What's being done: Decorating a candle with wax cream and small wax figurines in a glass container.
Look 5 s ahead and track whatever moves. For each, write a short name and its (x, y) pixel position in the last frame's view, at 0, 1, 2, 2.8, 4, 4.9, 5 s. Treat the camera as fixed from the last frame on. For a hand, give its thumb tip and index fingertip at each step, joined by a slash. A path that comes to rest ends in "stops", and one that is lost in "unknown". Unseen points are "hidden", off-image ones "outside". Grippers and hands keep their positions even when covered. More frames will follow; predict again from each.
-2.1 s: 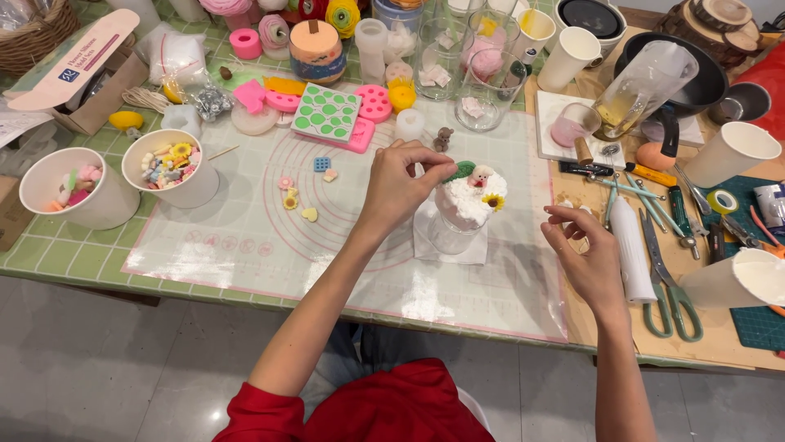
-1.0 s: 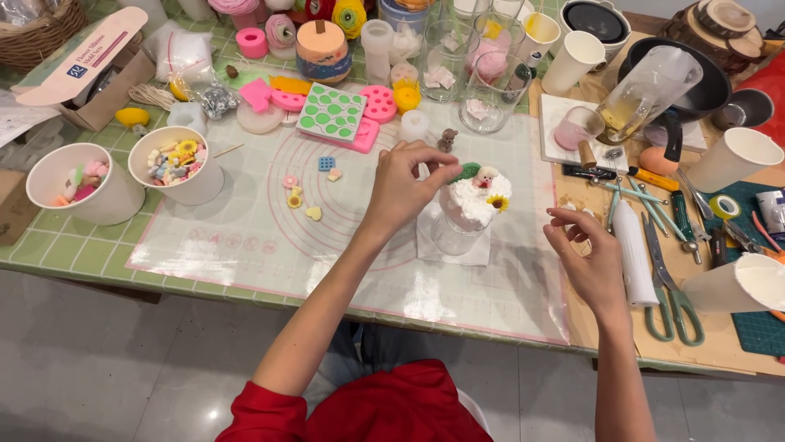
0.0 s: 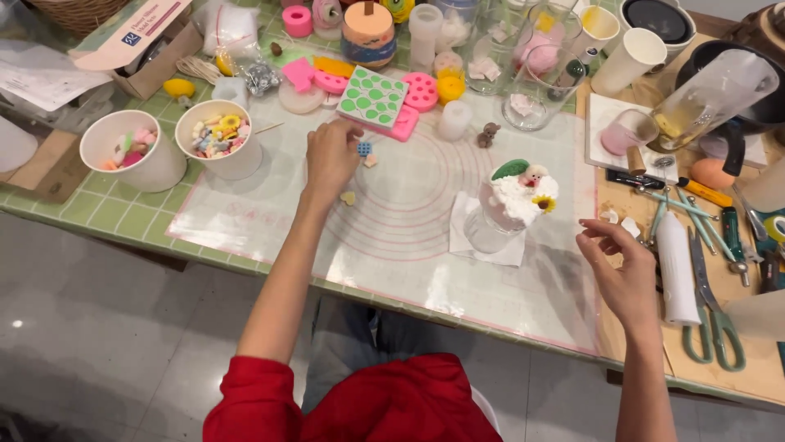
blue wax waffle: (364, 149) (478, 157) (500, 147) (558, 173) (553, 160) (542, 234) (542, 235)
small peach wax cupcake: (370, 161) (370, 161) (370, 161) (370, 161) (370, 161) (491, 169) (501, 174)
left hand: (354, 140)/(360, 130) (474, 156)/(476, 147) (494, 144)/(499, 133) (554, 167)/(562, 158) (323, 159)/(322, 156) (482, 172)/(483, 158) (492, 179)/(491, 169)
right hand: (581, 239)/(584, 222) (582, 245)/(586, 227) (581, 242)/(585, 223) (567, 186)/(569, 172) (559, 171)/(560, 163) (550, 241)/(548, 238) (550, 242)/(548, 239)

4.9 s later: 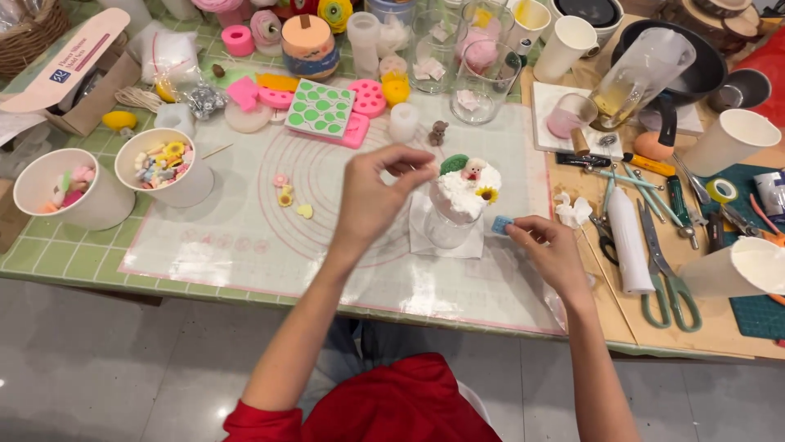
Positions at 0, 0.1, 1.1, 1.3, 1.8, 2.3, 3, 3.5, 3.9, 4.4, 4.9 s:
blue wax waffle: (502, 225) (502, 225) (506, 228) (504, 231) (503, 234) (504, 232) (350, 253) stops
small peach wax cupcake: (434, 167) (444, 171) (493, 132) (501, 126) (510, 167) (434, 191) (352, 216) stops
pale yellow wax heart: (304, 210) (304, 210) (304, 210) (304, 210) (304, 210) (304, 210) (371, 191) (443, 171) (450, 174) (459, 174) (460, 173)
left hand: (430, 171)/(430, 156) (440, 177)/(439, 166) (460, 153)/(460, 135) (495, 128)/(502, 113) (507, 166)/(517, 156) (373, 154)/(373, 142) (304, 207)/(311, 197) (440, 179)/(442, 159) (440, 179)/(445, 170) (448, 181)/(453, 170) (447, 177)/(454, 165)
right hand: (511, 231)/(509, 228) (510, 232)/(509, 229) (514, 234)/(514, 234) (512, 236)/(512, 238) (512, 237)/(511, 240) (515, 235)/(514, 236) (361, 254)/(364, 256) (394, 260)/(399, 260) (442, 277)/(443, 279) (451, 276)/(447, 275) (450, 276)/(447, 275)

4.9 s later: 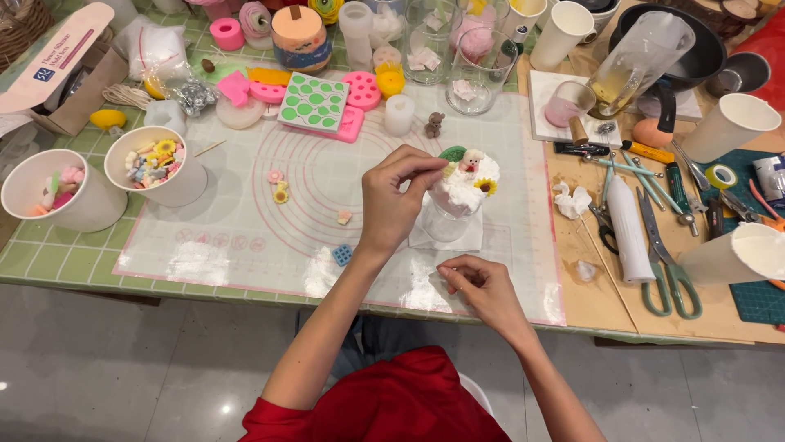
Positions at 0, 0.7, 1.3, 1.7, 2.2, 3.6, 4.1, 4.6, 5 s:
small yellow wax figurine: (282, 185) (282, 185) (282, 185) (282, 185) (282, 185) (290, 174) (479, 220) (511, 188) (487, 193)
left hand: (437, 173)/(443, 160) (439, 174)/(444, 163) (439, 174)/(445, 164) (432, 174)/(439, 158) (445, 173)/(451, 161) (293, 179)/(285, 177) (476, 232)/(466, 221) (478, 222)/(478, 203) (432, 209)/(432, 192)
right hand: (444, 273)/(441, 272) (443, 273)/(440, 274) (444, 272)/(441, 272) (446, 273)/(441, 274) (444, 274)/(441, 274) (394, 248)/(397, 242) (490, 241)/(490, 215) (514, 198)/(511, 178) (491, 202)/(490, 182)

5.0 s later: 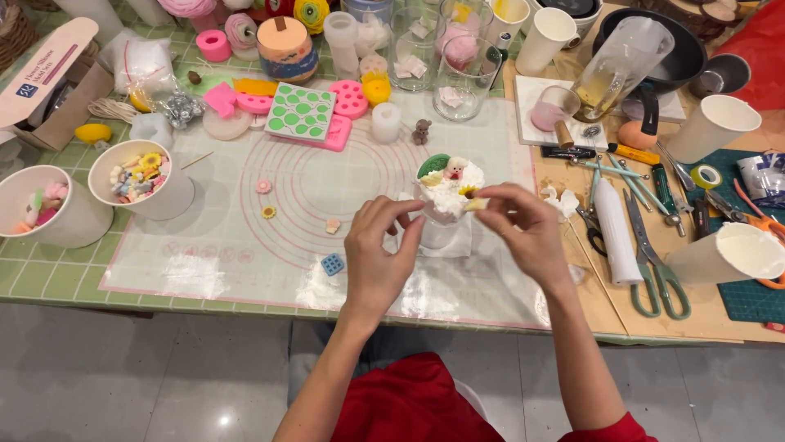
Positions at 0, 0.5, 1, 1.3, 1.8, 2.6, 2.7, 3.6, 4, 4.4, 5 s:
small yellow wax figurine: (475, 205) (457, 208) (444, 202) (444, 202) (474, 203) (506, 173) (498, 177) (478, 179) (477, 179) (482, 176) (486, 175)
left hand: (421, 222)/(420, 205) (452, 220)/(449, 206) (440, 213)/(439, 201) (441, 213)/(435, 204) (427, 212)/(421, 201) (270, 187)/(260, 186) (269, 190)/(261, 190) (271, 192)/(261, 194) (271, 192)/(261, 193) (272, 190)/(261, 189) (280, 192)/(270, 188)
right hand: (480, 213)/(479, 193) (463, 219)/(462, 199) (471, 213)/(473, 193) (476, 210)/(475, 195) (482, 211)/(480, 190) (516, 178)/(509, 160) (508, 179)/(498, 163) (482, 184)/(471, 173) (481, 184)/(473, 172) (488, 180)/(481, 170) (495, 177)/(489, 166)

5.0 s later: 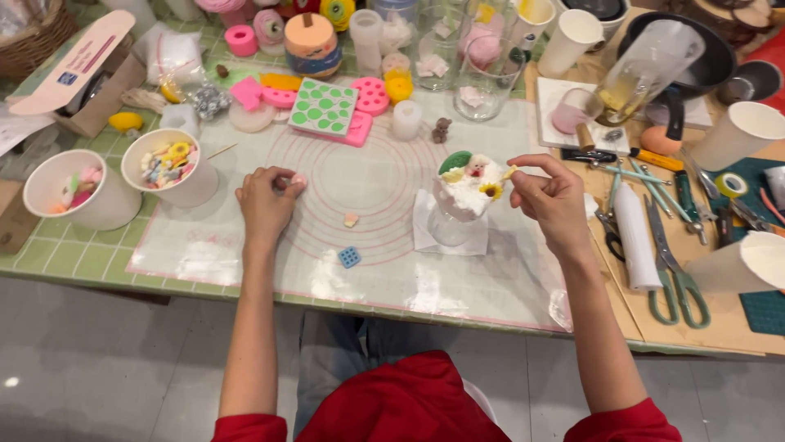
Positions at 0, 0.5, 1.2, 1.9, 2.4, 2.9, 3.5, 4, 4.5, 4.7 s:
small yellow wax figurine: (509, 172) (526, 178) (505, 230) (469, 275) (366, 254) (306, 207) (285, 167) (315, 188) (341, 220) (345, 223)
pink wax donut: (298, 180) (493, 124) (503, 166) (362, 152) (330, 210) stops
white wax flower: hidden hidden hidden hidden hidden hidden (104, 119) (217, 150) (306, 220) (303, 224)
left hand: (301, 184)/(291, 179) (487, 132)/(484, 117) (490, 163)/(499, 160) (366, 153)/(363, 142) (199, 155)/(198, 147) (144, 146)/(145, 142) (80, 116)/(91, 115) (197, 157)/(203, 141) (298, 227)/(299, 212) (253, 201)/(248, 185)
right hand: (517, 175)/(511, 163) (531, 182)/(526, 171) (512, 233)/(506, 224) (469, 280)/(462, 271) (369, 260)/(364, 251) (310, 211)/(308, 204) (289, 171)/(289, 163) (322, 194)/(321, 184) (347, 226)/(348, 213) (349, 229)/(350, 216)

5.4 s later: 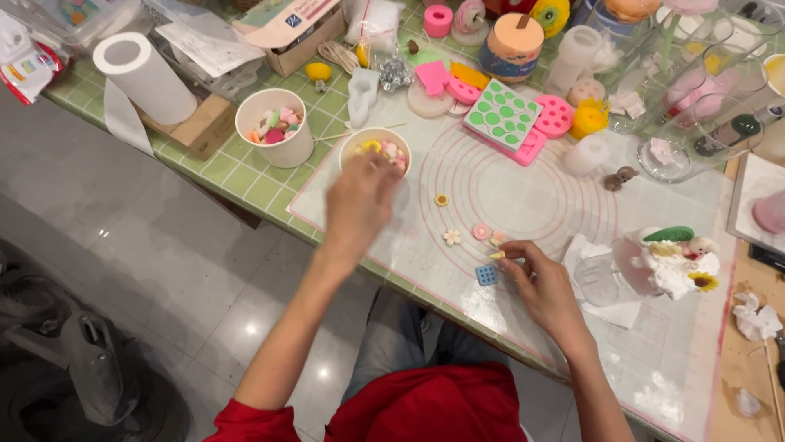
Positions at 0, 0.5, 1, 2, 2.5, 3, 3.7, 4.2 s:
tiny white wax piece: hidden hidden (431, 171) hidden hidden (658, 264) (664, 269) (671, 269)
left hand: (393, 177)/(392, 169) (357, 170)/(372, 166) (430, 179)/(428, 171) (660, 272)/(684, 272) (667, 274)/(690, 246) (653, 260)/(632, 222) (659, 263)/(637, 221) (665, 262)/(659, 217)
right hand: (504, 262)/(506, 249) (506, 266)/(508, 254) (511, 271)/(514, 254) (657, 339)/(649, 322) stops

